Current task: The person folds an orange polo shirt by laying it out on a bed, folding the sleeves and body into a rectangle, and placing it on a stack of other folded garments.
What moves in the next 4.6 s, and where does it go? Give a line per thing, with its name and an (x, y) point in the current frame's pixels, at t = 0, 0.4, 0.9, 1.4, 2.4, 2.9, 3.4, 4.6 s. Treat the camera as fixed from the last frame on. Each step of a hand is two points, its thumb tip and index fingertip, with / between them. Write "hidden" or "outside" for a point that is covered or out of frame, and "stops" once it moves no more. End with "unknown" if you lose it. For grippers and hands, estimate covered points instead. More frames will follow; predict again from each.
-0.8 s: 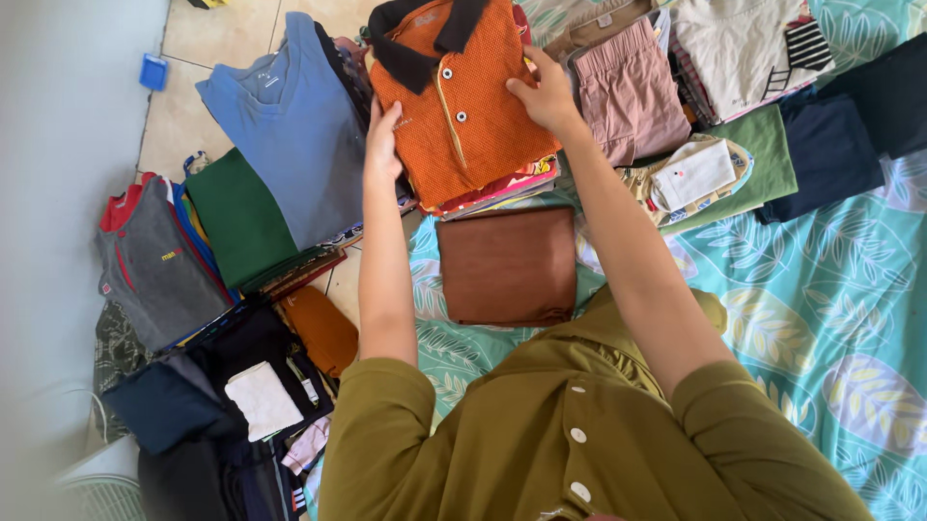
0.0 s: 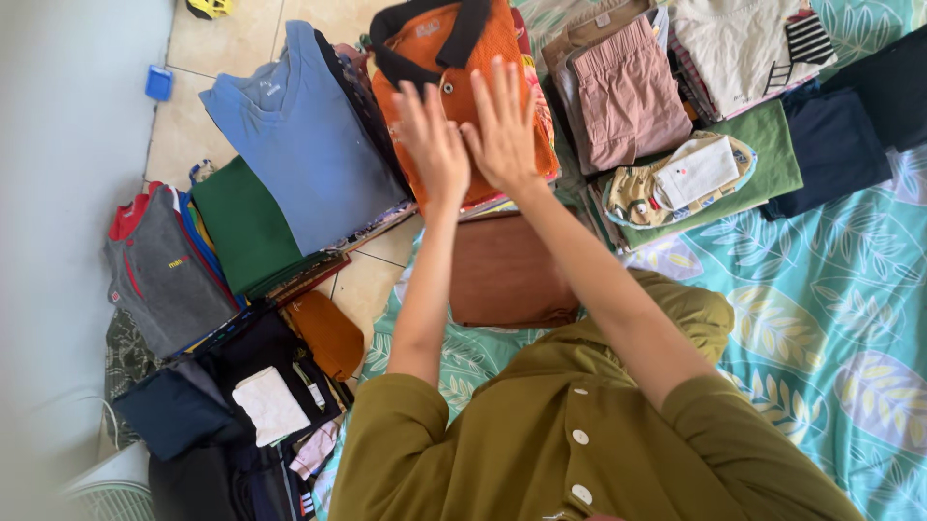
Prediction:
folded brown garment: (511, 271) (511, 271) (511, 271) (511, 271) (511, 271) (523, 284) (559, 351) (481, 129)
left hand: (450, 123)/(431, 86) (480, 120)/(459, 92) (457, 82)/(435, 63) (468, 163)/(428, 137) (487, 223)/(448, 204) (502, 324)/(509, 332) (560, 372)/(580, 367) (376, 138)/(425, 125)
right hand: (473, 126)/(484, 75) (487, 123)/(506, 79) (469, 123)/(476, 80) (492, 166)/(529, 125) (607, 274)/(612, 256) (569, 281)/(570, 273) (589, 380)/(584, 356) (568, 162)/(570, 146)

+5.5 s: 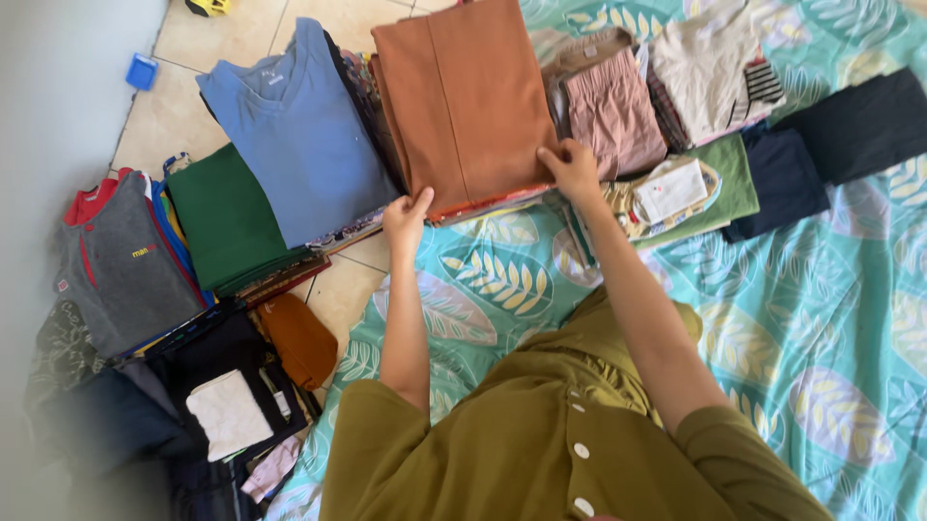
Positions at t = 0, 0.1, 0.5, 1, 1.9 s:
folded brown garment: (466, 107) (466, 113) (495, 155) stops
left hand: (428, 189)/(417, 209) (428, 200)/(407, 199) (505, 153)/(495, 116) (516, 168)/(483, 135) (506, 287)/(476, 260)
right hand: (539, 152)/(552, 154) (542, 157)/(564, 136) (508, 181)/(518, 136) (512, 196)/(521, 154) (595, 303)/(605, 277)

